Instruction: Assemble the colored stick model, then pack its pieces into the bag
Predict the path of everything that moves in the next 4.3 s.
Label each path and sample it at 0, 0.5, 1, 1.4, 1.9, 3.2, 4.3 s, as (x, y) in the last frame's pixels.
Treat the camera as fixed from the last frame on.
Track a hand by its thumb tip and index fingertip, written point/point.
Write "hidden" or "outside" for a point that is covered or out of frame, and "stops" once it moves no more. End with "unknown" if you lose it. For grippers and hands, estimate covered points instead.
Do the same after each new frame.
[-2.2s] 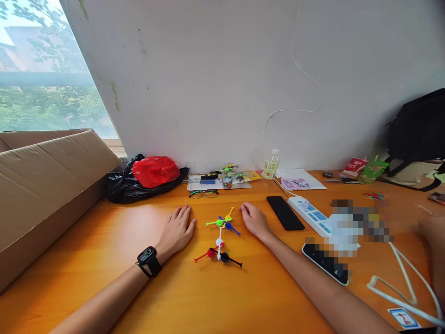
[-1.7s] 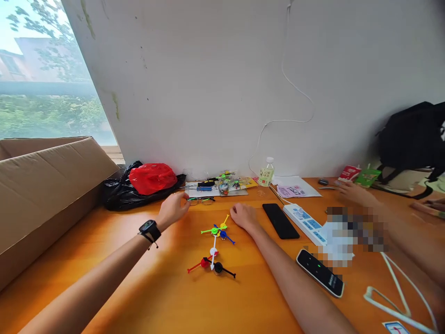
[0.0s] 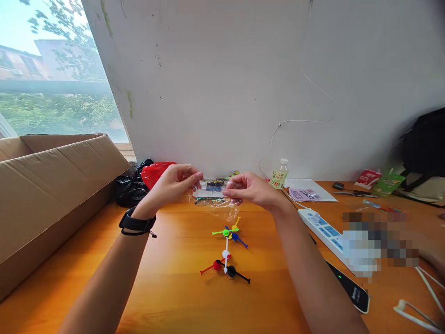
clear plastic bag: (216, 198) (222, 207) (220, 210) (214, 208) (212, 210) (224, 193) (235, 157)
left hand: (207, 175)/(203, 185) (214, 198)/(211, 198) (215, 214)/(212, 215) (212, 199)/(209, 201) (212, 187)/(204, 191) (200, 172)/(197, 186) (210, 171)/(210, 177)
right hand: (222, 193)/(226, 196) (228, 203)/(234, 202) (224, 194)/(229, 200) (225, 196)/(228, 198) (236, 187)/(238, 191) (230, 189)/(232, 192) (217, 176)/(216, 186)

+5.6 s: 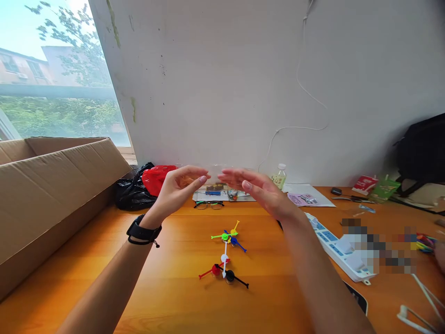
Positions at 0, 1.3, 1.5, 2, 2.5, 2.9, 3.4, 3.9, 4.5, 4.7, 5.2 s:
clear plastic bag: (226, 178) (215, 202) (218, 202) (209, 200) (211, 181) (196, 185) (191, 183) (193, 171) (220, 183) (223, 185) (219, 195)
left hand: (208, 178)/(209, 175) (184, 168)/(191, 157) (198, 174)/(203, 161) (183, 168)/(190, 158) (174, 166)/(198, 158) (187, 175)/(203, 157) (178, 170)/(197, 157) (187, 159)/(192, 159) (199, 175)/(196, 153) (220, 205)/(211, 162) (220, 206)/(234, 183)
right hand: (240, 182)/(224, 173) (186, 269)/(184, 182) (186, 273)/(189, 176) (184, 276)/(182, 185) (247, 185)/(207, 156) (245, 175)/(193, 169) (241, 175)/(192, 173) (260, 172)/(206, 161) (285, 170)/(215, 158) (271, 171)/(211, 167) (244, 182)/(199, 188)

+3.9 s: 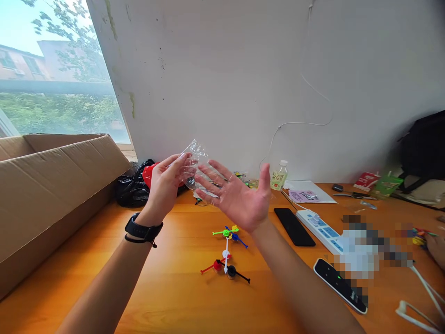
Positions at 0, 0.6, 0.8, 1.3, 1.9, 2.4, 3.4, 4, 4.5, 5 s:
clear plastic bag: (194, 168) (222, 180) (226, 182) (221, 192) (214, 192) (209, 187) (200, 178) (203, 181) (204, 182) (206, 185)
green arrow stick: (226, 233) (226, 233) (226, 233) (226, 233) (226, 233) (226, 233) (224, 214) (249, 240) stops
left hand: (188, 155)/(193, 155) (201, 171)/(197, 150) (222, 202)/(212, 158) (221, 203)/(236, 180) (216, 200)/(232, 179) (199, 196)/(200, 170) (198, 188)/(194, 160) (200, 190)/(199, 164) (203, 194)/(205, 169) (208, 197)/(208, 171)
right hand: (263, 169)/(208, 158) (289, 166)/(216, 154) (275, 167)/(213, 163) (247, 179)/(200, 185) (217, 183)/(204, 188) (226, 189)/(228, 196) (227, 207)/(230, 206) (246, 226)/(247, 223) (241, 239)/(234, 234) (243, 246)/(240, 238)

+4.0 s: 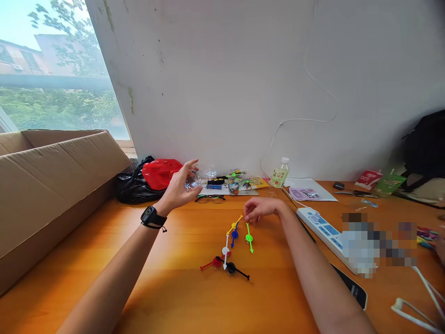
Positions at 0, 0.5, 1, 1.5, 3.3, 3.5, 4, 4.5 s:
clear plastic bag: (203, 178) (205, 179) (206, 181) (209, 189) (211, 183) (210, 180) stops
blue arrow stick: (235, 235) (236, 235) (234, 234) (237, 212) (200, 191) (195, 186) (191, 185) hidden
yellow arrow stick: (234, 225) (234, 225) (234, 225) (234, 225) (234, 225) (234, 225) (231, 219) (248, 156)
left hand: (200, 187)/(199, 161) (203, 191)/(205, 166) (208, 194)/(208, 168) (211, 202)/(212, 174) (214, 196)/(219, 165) (211, 192)/(214, 163) (209, 191)/(213, 162) (208, 192)/(212, 158)
right hand: (246, 223)/(247, 220) (241, 236)/(234, 231) (243, 243)/(239, 235) (247, 214)/(247, 214) (191, 321)/outside (240, 230)/(233, 231) (241, 225)/(242, 221) (264, 163)/(262, 163)

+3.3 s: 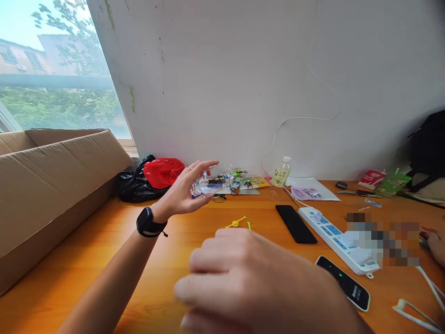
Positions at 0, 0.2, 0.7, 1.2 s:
blue arrow stick: (200, 189) (196, 184) (193, 183) hidden
yellow arrow stick: (235, 224) (235, 224) (232, 218) (249, 155)
left hand: (215, 194)/(220, 164) (212, 191)/(215, 161) (210, 190)/(214, 161) (209, 190)/(213, 157)
right hand: (190, 319)/outside (240, 229)/(234, 230) (242, 224)/(243, 220) (265, 162)/(264, 162)

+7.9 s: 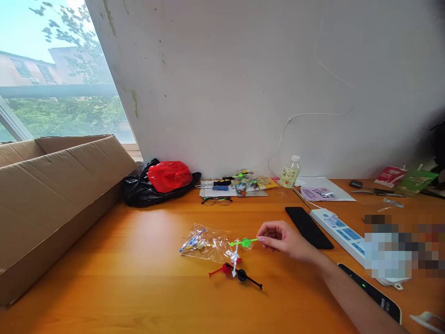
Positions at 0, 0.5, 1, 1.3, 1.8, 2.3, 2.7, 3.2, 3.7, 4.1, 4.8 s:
clear plastic bag: (207, 245) (207, 245) (214, 241) (226, 239) (228, 235) (201, 218) (202, 220) (199, 227) (216, 223) (223, 229) (225, 234)
green arrow stick: (245, 242) (231, 244) (228, 239) (225, 238) (219, 231) (204, 214) (204, 218) (197, 228) (205, 230) (209, 237) (211, 241)
blue arrow stick: (188, 244) (188, 244) (196, 240) (212, 241) (209, 239) hidden hidden hidden hidden hidden hidden
yellow arrow stick: (200, 245) (200, 245) (204, 243) (218, 243) (217, 238) (206, 223) (207, 228) (196, 231) (204, 235) (210, 242) (210, 246)
white arrow stick: (235, 257) (235, 257) (235, 257) (235, 257) (235, 257) (235, 252) (235, 236) (236, 243) (238, 239) (255, 216) (238, 231)
right hand: (256, 239)/(259, 241) (242, 241)/(241, 241) (240, 241)/(237, 239) (236, 243)/(238, 240) (249, 232)/(251, 237) (248, 255)/(251, 255) (247, 241)/(251, 244) (247, 239)/(251, 241) (249, 234)/(252, 236) (264, 215)/(266, 215) (252, 233)/(250, 233)

